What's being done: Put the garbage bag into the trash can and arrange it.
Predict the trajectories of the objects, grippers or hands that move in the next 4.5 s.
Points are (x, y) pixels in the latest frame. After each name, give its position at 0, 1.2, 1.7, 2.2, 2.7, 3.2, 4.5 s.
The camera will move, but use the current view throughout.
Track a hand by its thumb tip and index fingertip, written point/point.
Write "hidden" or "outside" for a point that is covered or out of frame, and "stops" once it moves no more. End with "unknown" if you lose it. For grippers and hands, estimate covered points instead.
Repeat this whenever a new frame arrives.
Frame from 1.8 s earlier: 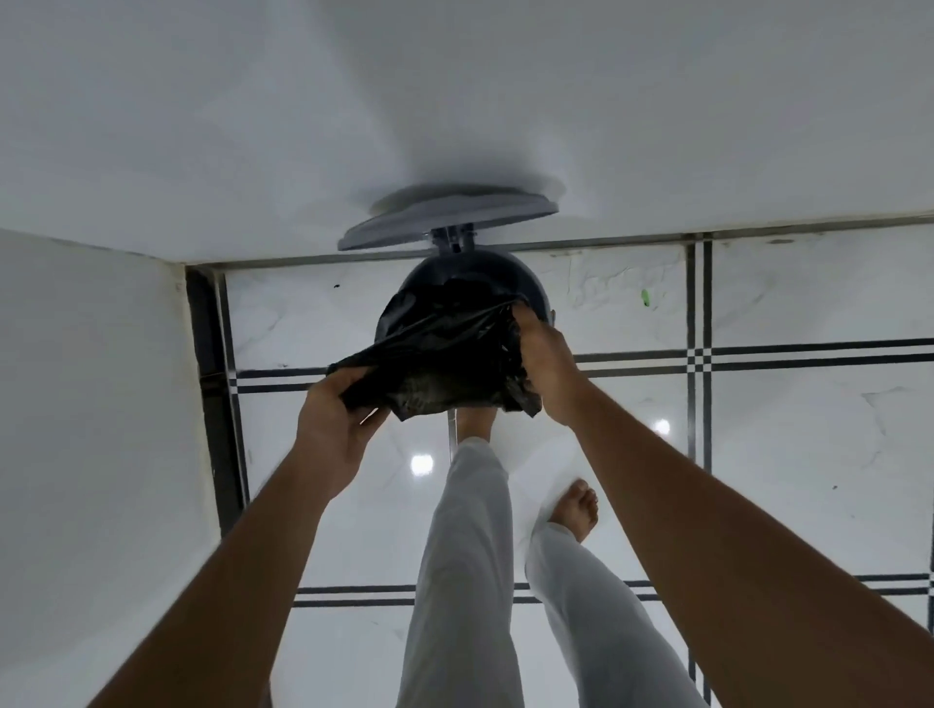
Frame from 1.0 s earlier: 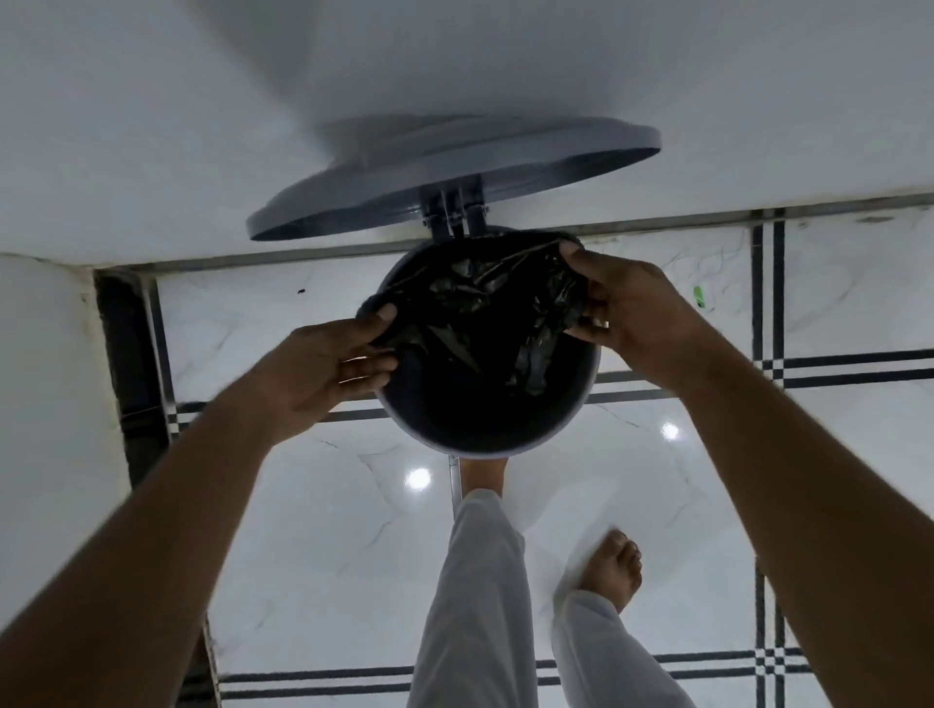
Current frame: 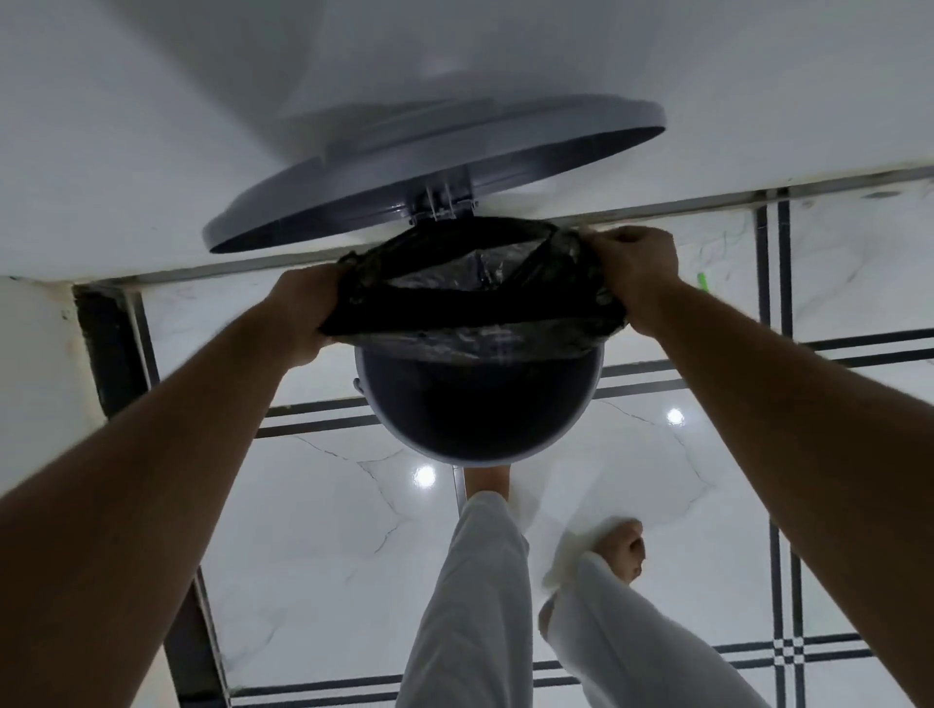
black garbage bag: (474, 292) (482, 342) (484, 348) (467, 343) (457, 345) (457, 348) (463, 341)
left hand: (361, 271)/(369, 281) (368, 400)/(385, 375) (389, 453)/(374, 462) (327, 397)/(334, 395) (344, 335)/(339, 342) (338, 317)/(342, 320) (369, 322)/(347, 305)
right hand: (573, 229)/(579, 252) (599, 399)/(587, 401) (575, 431)/(569, 429) (607, 380)/(604, 372) (528, 264)/(560, 242) (526, 268)/(548, 240) (525, 264)/(561, 228)

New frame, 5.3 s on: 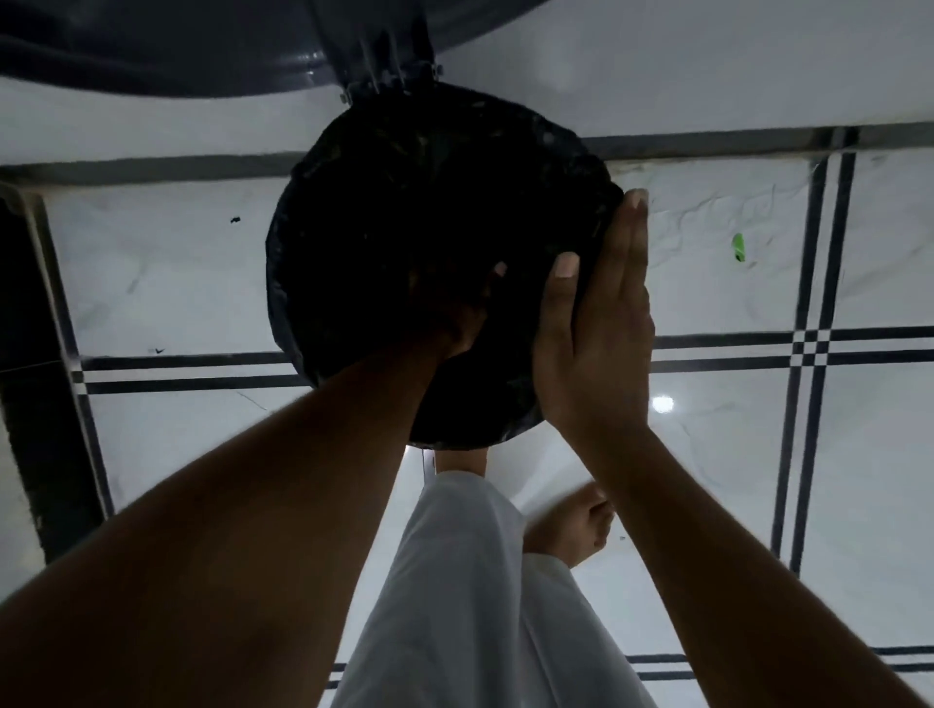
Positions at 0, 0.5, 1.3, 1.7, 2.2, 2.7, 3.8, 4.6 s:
black garbage bag: (445, 241) (440, 240) (445, 272) (444, 274) (445, 272) (438, 272) (442, 269) (454, 276)
left hand: (486, 294)/(474, 250) (472, 302)/(439, 256) (304, 350)/(352, 346) (287, 365)/(348, 370) (282, 344)/(321, 350) (257, 312)/(279, 334) (274, 127)/(307, 185) (331, 111)/(346, 159)
right hand: (579, 258)/(644, 202) (567, 259)/(642, 201) (624, 328)/(587, 319) (611, 324)/(575, 333) (601, 300)/(591, 324) (616, 243)/(635, 263) (586, 142)/(597, 157) (538, 119)/(547, 149)

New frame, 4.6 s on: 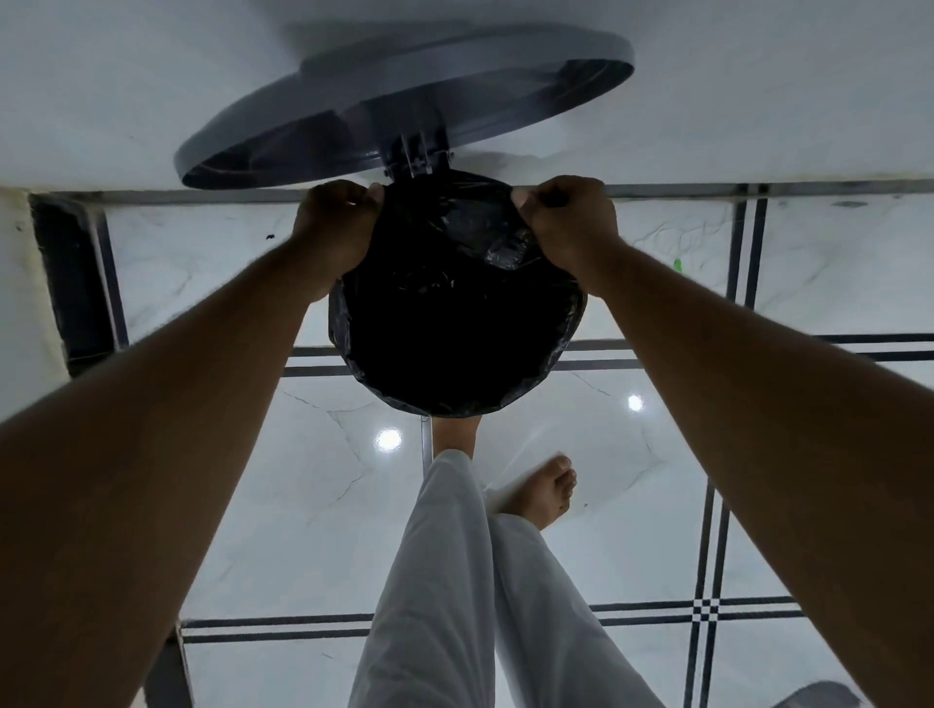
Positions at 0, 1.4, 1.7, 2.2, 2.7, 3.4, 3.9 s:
black garbage bag: (457, 295) (456, 295) (456, 294) (454, 294) (418, 313) hidden hidden
gray round trash can lid: (404, 107) (404, 107) (404, 107) (404, 107) (404, 107) (454, 291) (459, 289)
left hand: (375, 181)/(380, 208) (357, 373)/(380, 360) (363, 371)/(385, 362) (343, 383)/(367, 376) (209, 225)/(103, 159) (447, 343)/(379, 273) (450, 352)/(378, 274)
right hand: (516, 190)/(523, 207) (567, 317)/(550, 337) (564, 327)/(539, 344) (572, 326)/(554, 344) (647, 174)/(664, 155) (471, 326)/(524, 254) (497, 320)/(539, 262)

